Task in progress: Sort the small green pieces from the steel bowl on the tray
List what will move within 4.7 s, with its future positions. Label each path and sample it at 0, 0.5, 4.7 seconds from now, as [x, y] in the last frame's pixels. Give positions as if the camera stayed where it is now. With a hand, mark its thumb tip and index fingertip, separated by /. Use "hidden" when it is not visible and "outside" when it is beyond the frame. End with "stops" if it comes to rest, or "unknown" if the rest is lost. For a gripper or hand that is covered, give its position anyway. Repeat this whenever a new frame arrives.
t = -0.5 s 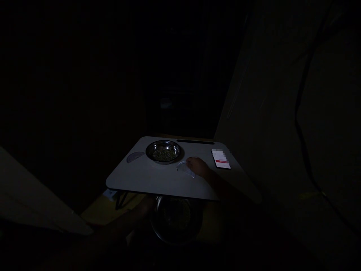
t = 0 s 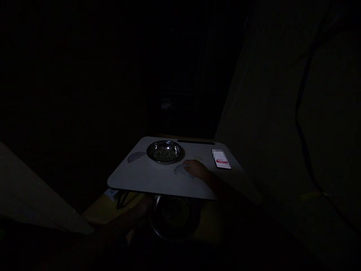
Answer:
clear plastic protractor-like scraper: [183, 171] [180, 177] [198, 162]
large steel bowl: [174, 216] [174, 214] [183, 219]
left hand: [158, 201]/[159, 201] [161, 198]/[159, 203] [165, 195]/[168, 195]
right hand: [184, 168]/[182, 166] [182, 173]/[179, 171] [202, 159]/[200, 159]

